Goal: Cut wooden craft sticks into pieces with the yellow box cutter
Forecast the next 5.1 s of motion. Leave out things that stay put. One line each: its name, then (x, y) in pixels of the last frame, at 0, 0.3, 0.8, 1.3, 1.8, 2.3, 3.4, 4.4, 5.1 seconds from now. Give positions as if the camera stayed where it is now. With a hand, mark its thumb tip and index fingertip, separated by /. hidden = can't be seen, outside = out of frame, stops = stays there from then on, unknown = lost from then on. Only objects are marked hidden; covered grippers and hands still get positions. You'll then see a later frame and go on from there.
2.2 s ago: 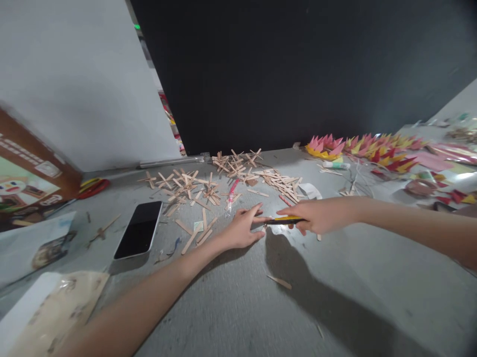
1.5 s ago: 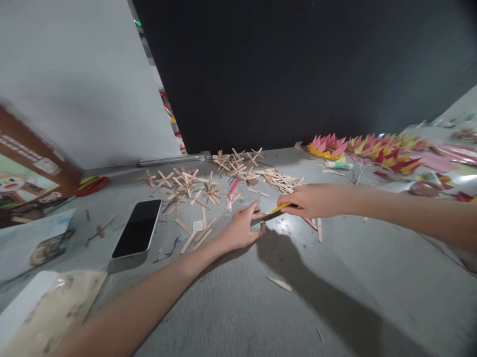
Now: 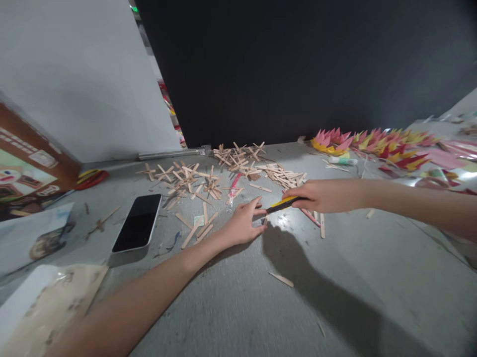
yellow and black box cutter: (283, 204) (297, 210) (302, 216) (288, 210) (289, 211) (283, 211) (273, 212) (276, 217) (272, 215)
right hand: (292, 207)/(289, 210) (305, 211)/(305, 216) (313, 219)/(307, 219) (294, 210)/(294, 214) (294, 212)/(293, 216) (291, 211)/(277, 214) (287, 213)/(290, 220) (284, 220)/(290, 227) unknown

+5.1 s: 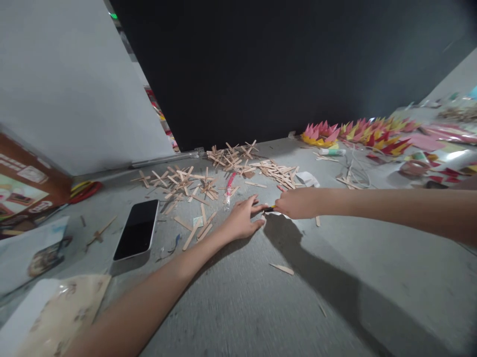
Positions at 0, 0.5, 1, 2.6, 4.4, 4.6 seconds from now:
wooden craft stick: (265, 217) (262, 219) (266, 220) (261, 222) (254, 225) (255, 225)
left hand: (264, 221)/(261, 195) (263, 218)/(264, 191) (253, 211)/(260, 192) (245, 218)/(264, 211) (256, 216)/(267, 220) (256, 215)/(266, 218)

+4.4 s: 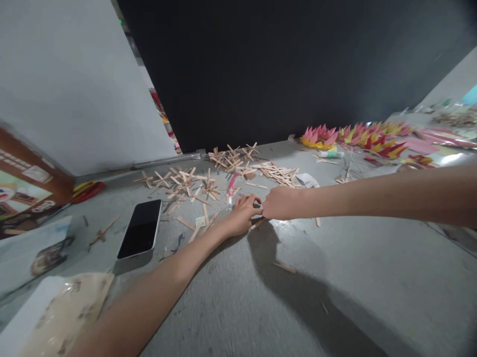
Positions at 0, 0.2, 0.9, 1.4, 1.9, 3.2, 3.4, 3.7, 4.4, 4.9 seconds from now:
wooden craft stick: (256, 225) (257, 225) (267, 227) (270, 219) (261, 204) (255, 193) (256, 194) (259, 197) (267, 208) (269, 215)
left hand: (257, 216)/(268, 220) (258, 216)/(267, 218) (254, 212)/(261, 216) (262, 218)/(258, 218) (261, 201)/(259, 208) (252, 200)/(253, 203) unknown

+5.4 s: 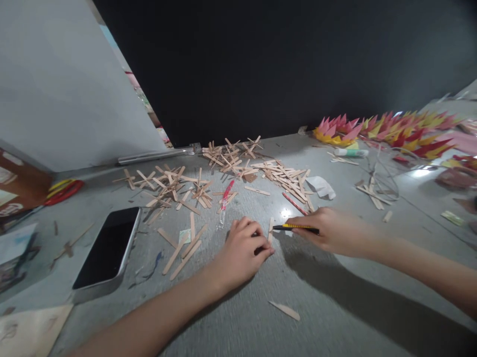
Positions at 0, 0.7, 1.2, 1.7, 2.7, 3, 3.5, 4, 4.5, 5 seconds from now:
yellow and black box cutter: (293, 228) (284, 230) (274, 229) (274, 229) (301, 216) (297, 216) (280, 218) (285, 211) (284, 215) (278, 225)
wooden craft stick: (271, 229) (271, 229) (270, 237) (265, 238) (291, 212) (281, 213) (257, 207) (270, 220) (272, 231) (244, 207)
left hand: (275, 250)/(271, 253) (275, 251)/(270, 254) (275, 247)/(268, 253) (253, 222)/(252, 224) (237, 211)/(241, 213) (242, 213)/(252, 217) (256, 222)/(259, 232) (262, 234)/(266, 233) (273, 239)/(273, 242) (256, 213)/(253, 222)
right hand: (297, 230)/(285, 229) (295, 229)/(291, 237) (295, 229)/(292, 235) (289, 227)/(289, 234) (295, 221)/(288, 212) (292, 221)/(282, 213) (280, 224)/(273, 218) (275, 219)/(283, 225) (269, 222)/(281, 233) (279, 233)/(268, 215)

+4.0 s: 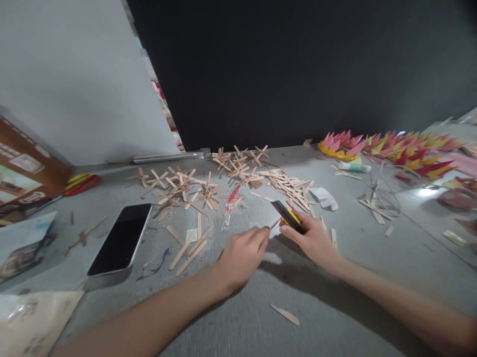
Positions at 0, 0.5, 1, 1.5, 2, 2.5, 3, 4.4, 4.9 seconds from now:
yellow and black box cutter: (289, 217) (288, 221) (282, 230) (281, 232) (280, 234) (276, 232) (274, 232) (281, 237) (274, 231)
wooden craft stick: (274, 225) (276, 236) (251, 210) (254, 212) (255, 212) stops
left hand: (266, 237)/(270, 238) (277, 243)/(277, 246) (262, 217)/(258, 225) (265, 220)/(260, 229) (261, 223)/(259, 234) (261, 223)/(260, 222) (260, 226)/(262, 218) (260, 224)/(255, 201) (258, 227)/(256, 203)
right hand: (280, 224)/(286, 231) (274, 226)/(285, 238) (283, 238)/(273, 220) (281, 239)/(270, 221) (282, 242)/(270, 220) (282, 244)/(270, 220) (282, 245)/(269, 221) (278, 230)/(267, 221) (278, 237)/(265, 224)

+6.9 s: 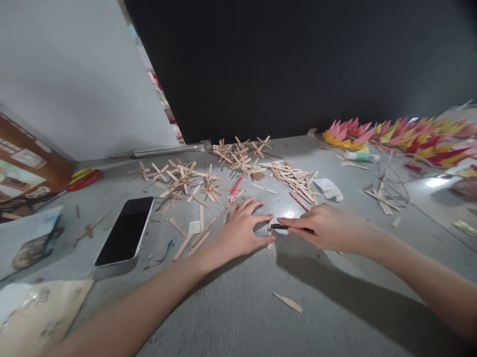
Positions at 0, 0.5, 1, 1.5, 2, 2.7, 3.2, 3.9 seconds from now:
yellow and black box cutter: (289, 228) (276, 225) (275, 226) (275, 228) (276, 227) (273, 228) (268, 228) (260, 229)
left hand: (276, 240)/(273, 218) (275, 239)/(273, 220) (277, 235)/(271, 220) (270, 242)/(271, 225) (270, 243)/(271, 226) (270, 243)/(271, 225) (270, 243)/(271, 223) (250, 221)/(263, 223)

